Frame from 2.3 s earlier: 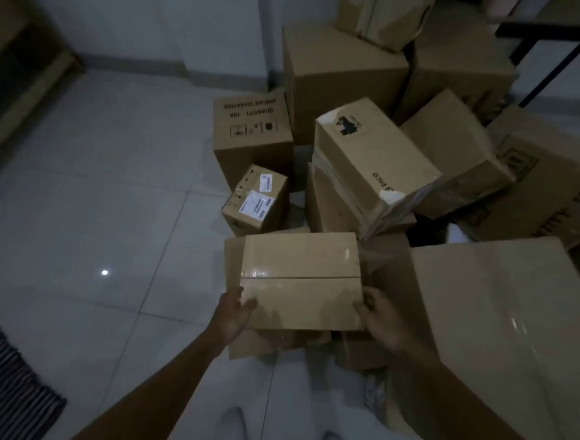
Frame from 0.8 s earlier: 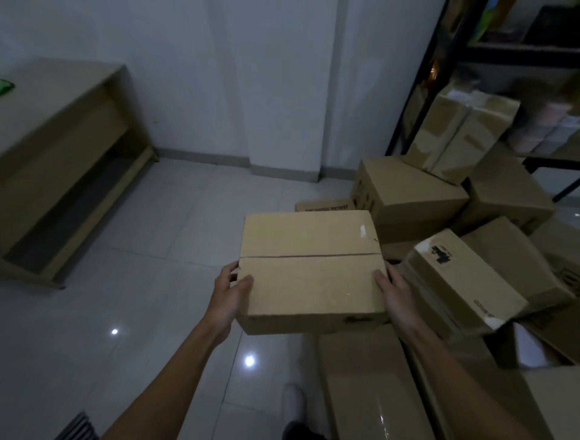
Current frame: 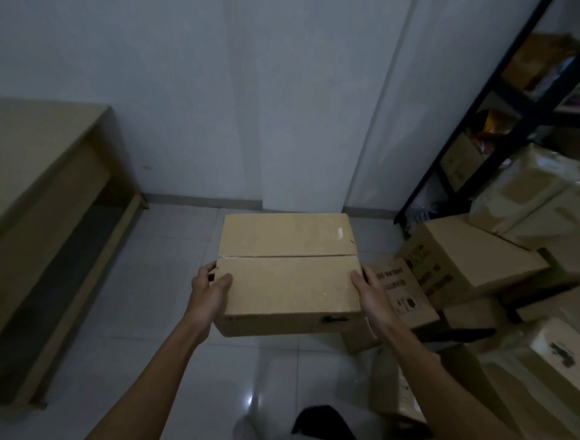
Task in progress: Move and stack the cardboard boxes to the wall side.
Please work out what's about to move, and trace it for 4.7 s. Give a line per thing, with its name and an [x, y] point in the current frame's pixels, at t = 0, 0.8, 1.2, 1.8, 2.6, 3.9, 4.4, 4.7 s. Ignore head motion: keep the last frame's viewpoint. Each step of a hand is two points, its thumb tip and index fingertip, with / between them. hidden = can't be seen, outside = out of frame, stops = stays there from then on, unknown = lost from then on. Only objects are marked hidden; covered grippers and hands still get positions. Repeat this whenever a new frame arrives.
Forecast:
plain cardboard box with small white scuff: [288, 272] [213, 222] [196, 223] [195, 244] [198, 230] [186, 215] stops
left hand: [226, 274]/[218, 262] [141, 173]/[137, 170] [126, 176]/[128, 173] [148, 213]/[150, 211] [158, 200]/[157, 204] [169, 147]/[174, 149] [247, 170]/[250, 172] [316, 195]/[318, 196]
right hand: [352, 271]/[349, 261] [225, 164]/[230, 165] [194, 175]/[199, 173] [195, 211]/[199, 209] [198, 210]/[198, 206] [223, 183]/[238, 185] [311, 244]/[325, 244] [373, 277]/[386, 278]

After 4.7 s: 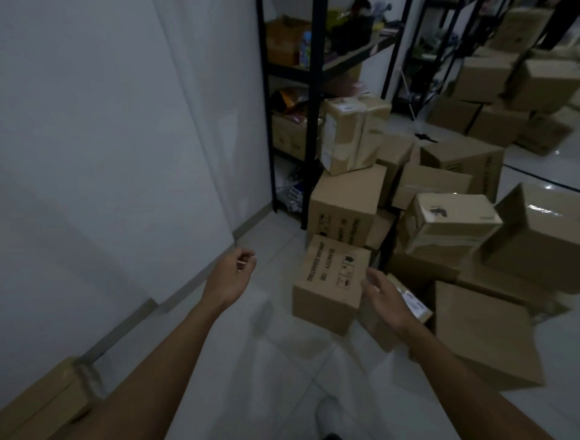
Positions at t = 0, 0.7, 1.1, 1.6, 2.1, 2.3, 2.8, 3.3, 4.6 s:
cardboard box with two white shipping labels: [399, 310] [399, 310] [399, 310] [392, 307] [388, 311] [386, 313] [396, 321] [419, 294] [219, 369]
left hand: [254, 258]/[255, 257] [392, 227]/[391, 229] [401, 284]/[403, 284] [411, 292]/[378, 308] [410, 297]/[372, 308] [407, 301]/[371, 307] [413, 323]/[374, 305] [429, 291]/[382, 286] outside/[163, 438]
right hand: [364, 279]/[366, 269] [448, 250]/[446, 246] [430, 275]/[426, 273] [415, 291]/[409, 293] [413, 293]/[410, 298] [415, 293]/[410, 299] [426, 296]/[422, 298] [461, 269]/[454, 277] [288, 299]/[289, 318]

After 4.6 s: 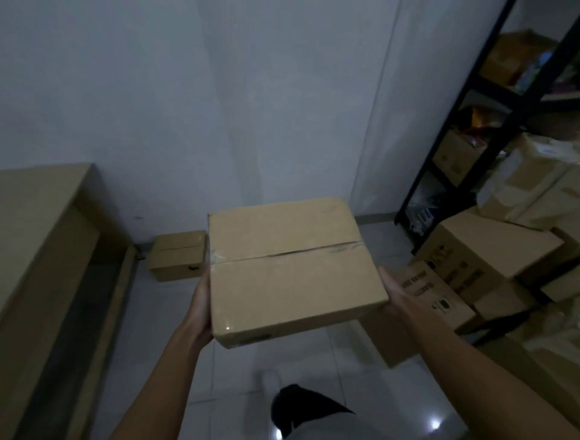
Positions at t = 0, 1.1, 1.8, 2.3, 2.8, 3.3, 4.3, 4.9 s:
cardboard box with two white shipping labels: [292, 270] [155, 198] [168, 239] [168, 247] [169, 238] stops
left hand: [221, 263]/[249, 273] [105, 187]/[120, 201] [133, 245]/[142, 247] [135, 251]/[144, 253] [137, 243]/[145, 244] [128, 233]/[129, 236] [183, 198]/[189, 204] [291, 205]/[295, 209]
right hand: [363, 266]/[355, 276] [200, 197]/[192, 203] [196, 236]/[191, 239] [195, 244]/[190, 247] [195, 238]/[190, 240] [199, 226]/[204, 231] [229, 215]/[241, 220] [365, 248]/[380, 251]

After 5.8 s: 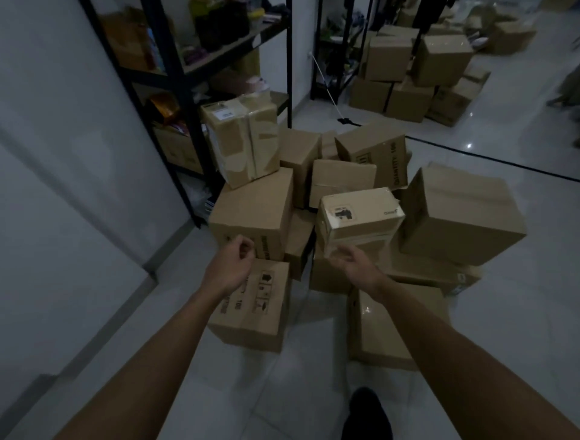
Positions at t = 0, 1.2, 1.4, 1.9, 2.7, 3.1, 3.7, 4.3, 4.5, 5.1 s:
PICO cardboard box with white taped edges: [360, 220] [356, 223] [358, 219] [336, 215] [161, 321] outside outside outside outside outside
left hand: [253, 248]/[255, 247] [334, 210]/[334, 218] [332, 204]/[336, 209] [317, 203]/[305, 204] outside/[31, 416] outside outside outside outside outside
right hand: [329, 259]/[336, 246] [397, 203]/[390, 211] [397, 196]/[389, 206] [388, 190]/[378, 185] [245, 254]/[230, 269] [71, 343]/[76, 357] outside outside outside outside

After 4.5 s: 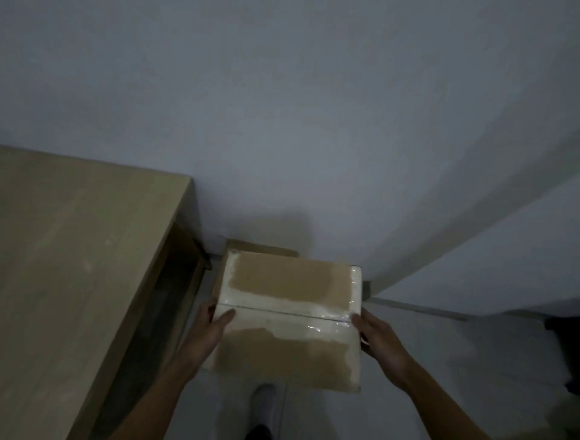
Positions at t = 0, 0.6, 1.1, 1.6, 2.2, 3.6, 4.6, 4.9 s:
PICO cardboard box with white taped edges: [286, 319] [253, 272] [251, 262] [246, 264] stops
left hand: [233, 309]/[223, 304] [217, 263]/[207, 265] [219, 253]/[212, 254] [221, 254]/[205, 249] [251, 307]/[250, 303] outside outside outside
right hand: [354, 315]/[345, 307] [292, 266]/[289, 261] [287, 258]/[285, 253] [290, 260]/[304, 255] [351, 311]/[361, 294] outside outside outside

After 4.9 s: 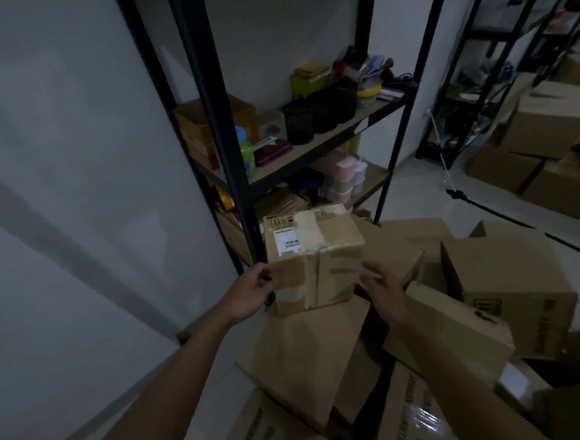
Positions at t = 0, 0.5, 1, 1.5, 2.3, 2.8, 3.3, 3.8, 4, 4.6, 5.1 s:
taped PICO cardboard box with handwritten numbers: [314, 258] [310, 261] [284, 321] [275, 345] outside outside outside outside outside outside outside
left hand: [277, 277]/[277, 269] [290, 279]/[280, 259] [232, 352]/[220, 335] [231, 366]/[239, 366] outside unknown
right hand: [363, 272]/[361, 264] [366, 236]/[357, 242] [339, 259]/[341, 267] [320, 302]/[318, 297] [209, 415]/[209, 423] outside outside outside outside outside outside

